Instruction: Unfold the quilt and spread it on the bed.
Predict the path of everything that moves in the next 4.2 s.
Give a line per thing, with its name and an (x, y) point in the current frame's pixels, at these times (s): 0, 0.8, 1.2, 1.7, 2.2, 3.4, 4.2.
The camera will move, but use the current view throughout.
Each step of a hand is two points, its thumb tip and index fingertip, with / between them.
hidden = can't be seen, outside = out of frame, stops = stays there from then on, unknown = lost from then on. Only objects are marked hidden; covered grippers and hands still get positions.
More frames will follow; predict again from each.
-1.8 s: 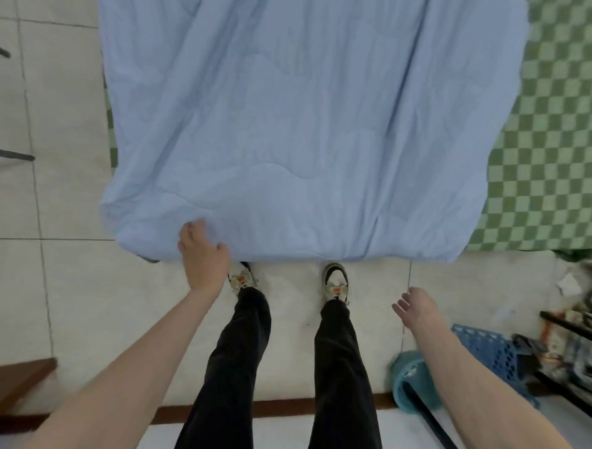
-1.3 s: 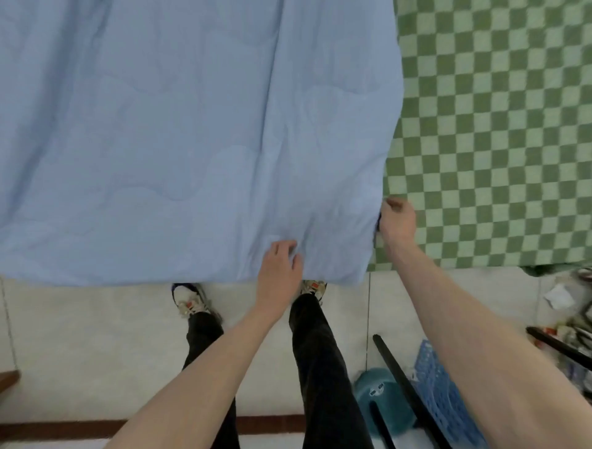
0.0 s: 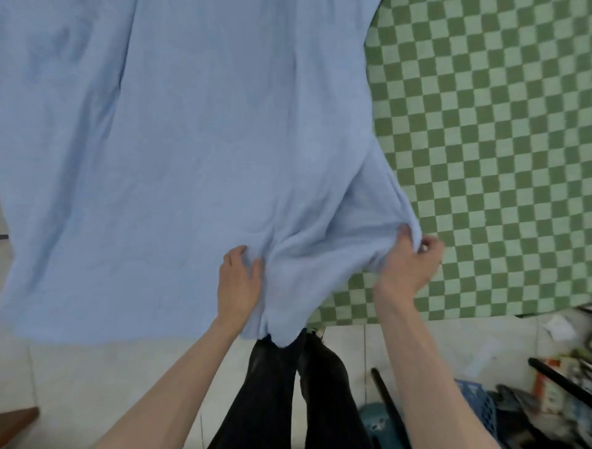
light blue quilt: (190, 139) (337, 148) (431, 150) (385, 158) (418, 174) outside (227, 100)
left hand: (257, 259)/(243, 248) (463, 265)/(433, 255) (458, 313)/(455, 312) (440, 305)/(430, 284) (443, 352)/(439, 352) outside outside
right hand: (406, 230)/(411, 241) (467, 250)/(484, 251) (587, 282)/outside (532, 258)/(540, 252) outside outside outside

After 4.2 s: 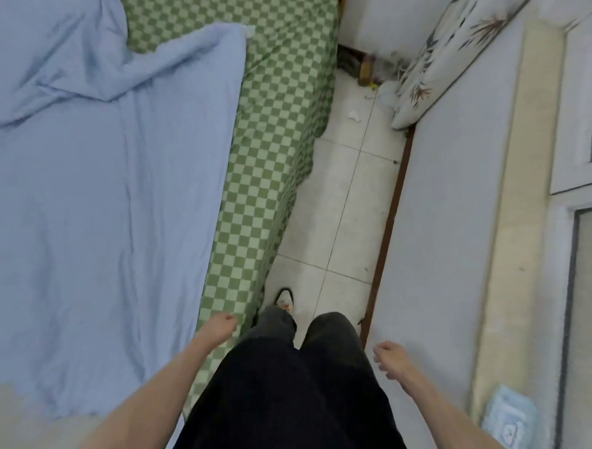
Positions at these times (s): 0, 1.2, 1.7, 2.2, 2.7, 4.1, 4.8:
light blue quilt: (97, 194) (97, 194) (97, 194) (155, 68) (158, 66) (169, 56) (195, 75)
left hand: (234, 325)/(235, 331) (283, 91)/(287, 91) outside/(256, 6) (232, 49)/(225, 51) (288, 42)/(286, 46) (270, 76)/(270, 72) (285, 96)/(285, 102)
right hand: (379, 354)/(375, 362) (372, 32)/(375, 31) outside/(309, 4) (247, 38)/(223, 26) (243, 32)/(222, 25) outside (300, 25)/(304, 28)

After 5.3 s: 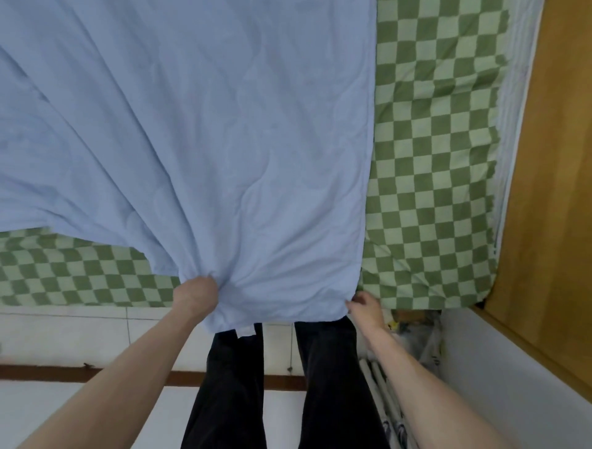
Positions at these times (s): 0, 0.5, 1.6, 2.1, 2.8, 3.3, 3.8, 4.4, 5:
light blue quilt: (204, 130) (208, 148) (127, 179) (131, 178) (77, 161) (3, 175) outside outside outside
left hand: (205, 289)/(208, 285) (167, 266)/(169, 272) (98, 244)/(101, 243) (38, 257)/(62, 264) (0, 205)/(14, 213) outside outside outside outside
right hand: (344, 304)/(345, 300) (357, 303)/(365, 305) (211, 260)/(274, 261) (212, 259)/(275, 261) (117, 248)/(181, 250) (87, 248)/(144, 265) (66, 244)/(139, 267) (2, 247)/(70, 250) outside/(44, 254)

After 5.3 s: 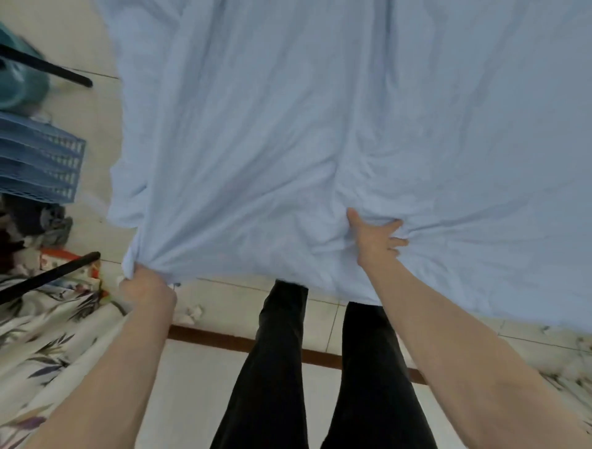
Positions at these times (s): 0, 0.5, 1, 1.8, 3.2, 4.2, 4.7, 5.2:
light blue quilt: (356, 134) (320, 152) (320, 141) (234, 127) (334, 68) outside outside outside
left hand: (158, 265)/(148, 270) (138, 248)/(145, 252) (151, 182)/(121, 184) (90, 191)/(85, 183) (111, 36)/(104, 46) outside outside outside
right hand: (346, 207)/(397, 221) (340, 200)/(403, 219) (274, 212)/(319, 197) (223, 205)/(276, 199) (180, 187)/(225, 196) outside/(262, 37) outside/(260, 32) outside

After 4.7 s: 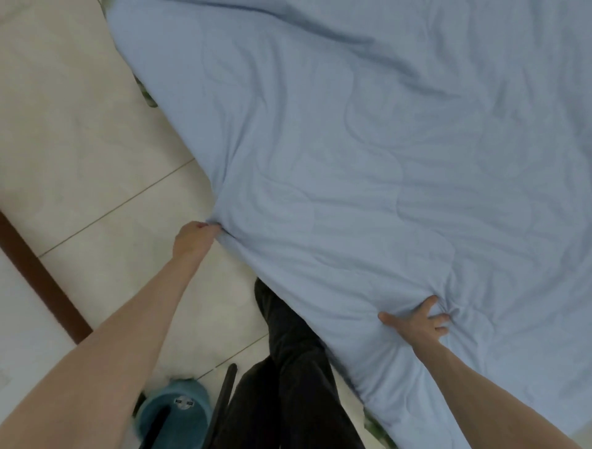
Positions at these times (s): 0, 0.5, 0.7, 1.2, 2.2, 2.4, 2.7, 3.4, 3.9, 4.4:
light blue quilt: (398, 167) (372, 115) (362, 106) (331, 47) (359, 45) (371, 54) (383, 51) outside outside outside
left hand: (217, 226)/(215, 234) (176, 150)/(175, 158) (162, 140)/(163, 148) (128, 18)/(127, 25) (86, 15)/(88, 13) outside outside outside outside outside
right hand: (377, 316)/(437, 301) (292, 183)/(326, 165) (269, 157)/(307, 142) (235, 121)/(284, 135) (187, 61)/(243, 104) (195, 55)/(246, 105) (242, 55)/(263, 101) outside/(288, 57) outside/(273, 4) outside

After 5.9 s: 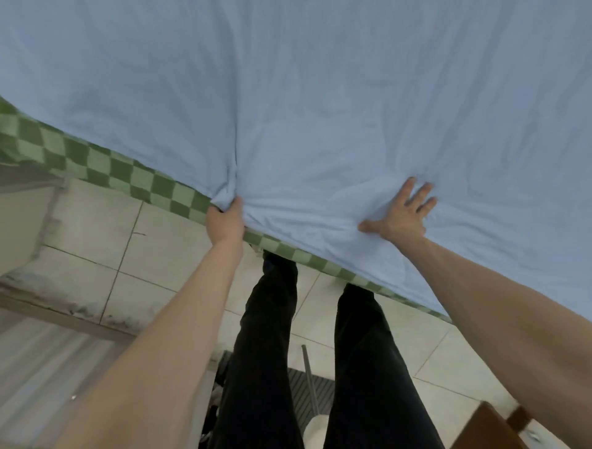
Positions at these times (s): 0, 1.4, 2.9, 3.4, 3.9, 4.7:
light blue quilt: (333, 111) (246, 5) outside outside (374, 50) (543, 188)
left hand: (240, 194)/(231, 200) outside outside (125, 24)/(139, 1) (212, 87)/(206, 42) (443, 228)/(455, 201)
right hand: (355, 226)/(416, 182) (207, 124)/(286, 119) outside outside (404, 135)/(428, 154) (495, 189)/(517, 172)

